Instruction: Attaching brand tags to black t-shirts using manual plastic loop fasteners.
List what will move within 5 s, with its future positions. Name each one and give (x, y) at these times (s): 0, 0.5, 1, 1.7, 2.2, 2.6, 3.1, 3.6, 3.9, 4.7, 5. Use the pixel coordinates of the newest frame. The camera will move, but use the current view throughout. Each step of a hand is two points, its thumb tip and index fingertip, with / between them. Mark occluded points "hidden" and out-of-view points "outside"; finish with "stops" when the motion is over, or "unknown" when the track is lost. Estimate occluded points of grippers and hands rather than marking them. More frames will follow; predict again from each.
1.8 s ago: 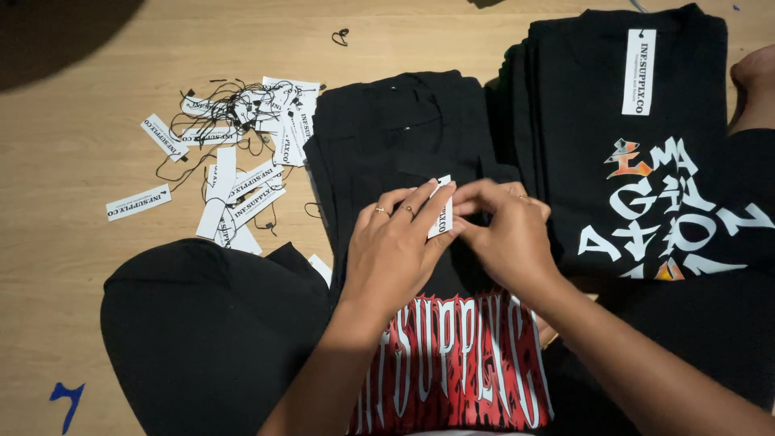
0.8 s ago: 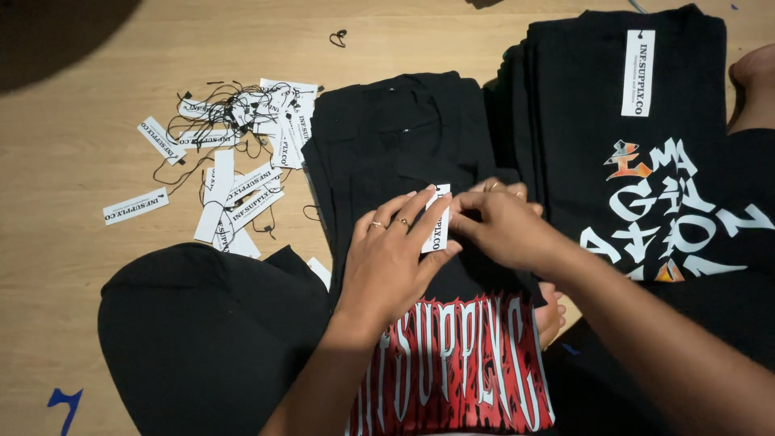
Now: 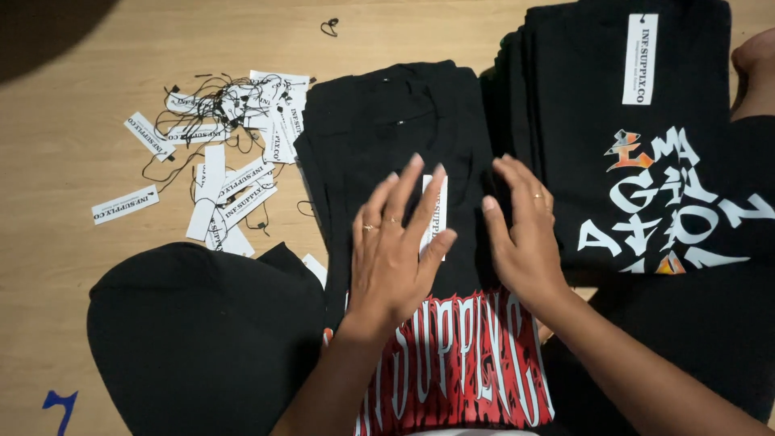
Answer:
black t-shirt with red and white lettering: (446, 300) (446, 300) (439, 290) (437, 288) (441, 293) (434, 273) stops
white brand tag with black loop: (434, 216) (434, 216) (433, 214) (431, 213) (435, 216) (420, 199) (411, 197) (413, 186) (410, 185) (426, 194) (426, 194)
left hand: (450, 230)/(441, 173) (412, 203)/(389, 159) (367, 163)/(345, 156) (359, 173)/(345, 159) (358, 179)/(340, 169) (350, 183)/(313, 146) (434, 236)/(417, 182) (422, 209)/(418, 173) (423, 210)/(417, 176) (466, 265)/(441, 184) (424, 223)/(394, 178)
right hand: (491, 204)/(493, 165) (476, 191)/(478, 157) (494, 187)/(489, 156) (501, 181)/(505, 159) (504, 191)/(507, 172) (497, 175)/(505, 130) (457, 231)/(447, 190) (450, 244)/(422, 187) (428, 216)/(425, 198) (483, 222)/(481, 179) (467, 222)/(471, 179)

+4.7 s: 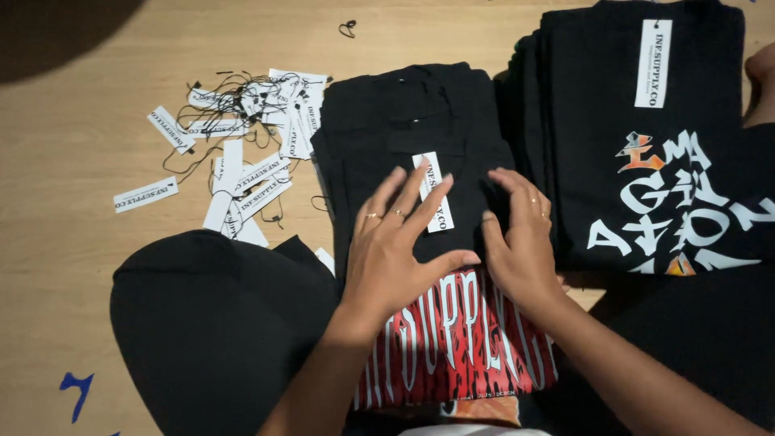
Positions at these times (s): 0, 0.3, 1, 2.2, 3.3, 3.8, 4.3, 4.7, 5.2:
black t-shirt with red and white lettering: (446, 272) (446, 272) (438, 266) (440, 265) (440, 260) (526, 232) (652, 165) (657, 153) (673, 134)
white brand tag with black loop: (432, 191) (432, 191) (419, 189) (420, 191) (423, 182) (510, 142) (648, 77) (670, 56) (679, 49)
left hand: (474, 262)/(451, 181) (434, 219)/(404, 175) (365, 228)/(343, 203) (345, 211)/(330, 206) (369, 247)/(366, 201) (434, 211)/(443, 157) (559, 140)/(587, 82) (587, 139)/(592, 73) (464, 178)/(452, 135)
right hand: (491, 220)/(490, 177) (475, 220)/(480, 178) (500, 228)/(530, 201) (529, 212)/(532, 196) (515, 271)/(515, 210) (606, 252)/(617, 179) (723, 185)/(735, 114) (720, 155)/(725, 116) (600, 157)/(603, 119)

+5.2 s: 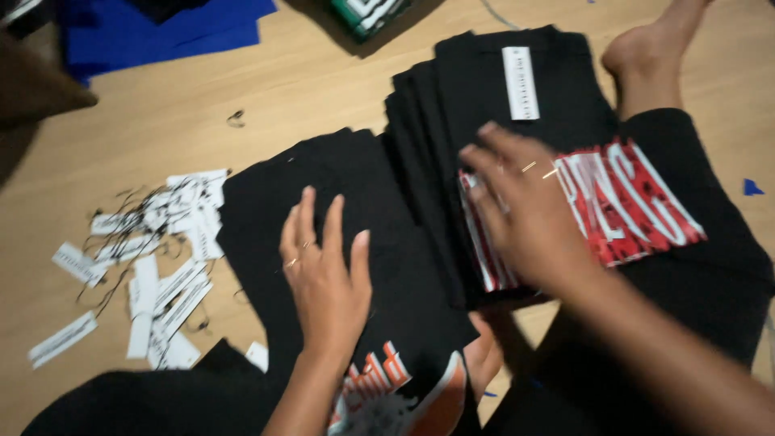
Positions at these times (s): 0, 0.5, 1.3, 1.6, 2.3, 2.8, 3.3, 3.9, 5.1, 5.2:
left hand: (363, 239)/(341, 203) (322, 277)/(268, 262) (304, 292)/(267, 312) (312, 270)/(295, 217) (343, 278)/(342, 258) (345, 281)/(329, 241) (329, 278)/(316, 247) (262, 274)/(256, 276) (347, 273)/(344, 277) (348, 272)/(346, 274)
right hand: (479, 193)/(468, 159) (386, 279)/(398, 227) (378, 291)/(390, 247) (363, 272)/(358, 228) (355, 282)/(354, 271) (377, 278)/(358, 246) (374, 275)/(364, 232) (379, 277)/(365, 239) (356, 282)/(343, 260) (356, 280)/(351, 267)

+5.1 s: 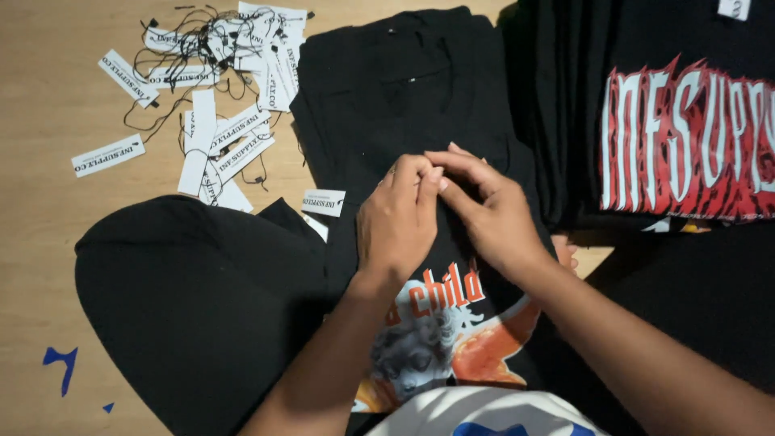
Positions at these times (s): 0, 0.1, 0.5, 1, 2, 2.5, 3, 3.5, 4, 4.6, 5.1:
left hand: (437, 173)/(428, 178) (438, 172)/(431, 176) (450, 173)/(447, 177) (450, 178)/(436, 190) (427, 170)/(436, 127) (442, 160)/(440, 160) (436, 155)/(437, 153) (429, 160)/(428, 164) (423, 162)/(424, 163) stops
right hand: (439, 187)/(429, 160) (440, 184)/(436, 170) (448, 181)/(447, 175) (439, 202)/(435, 150) (433, 172)/(435, 166) (450, 163)/(444, 169) (445, 183)/(449, 170) (450, 182)/(453, 175) (453, 195)/(441, 188) (449, 192)/(441, 178) (450, 191)/(447, 183)

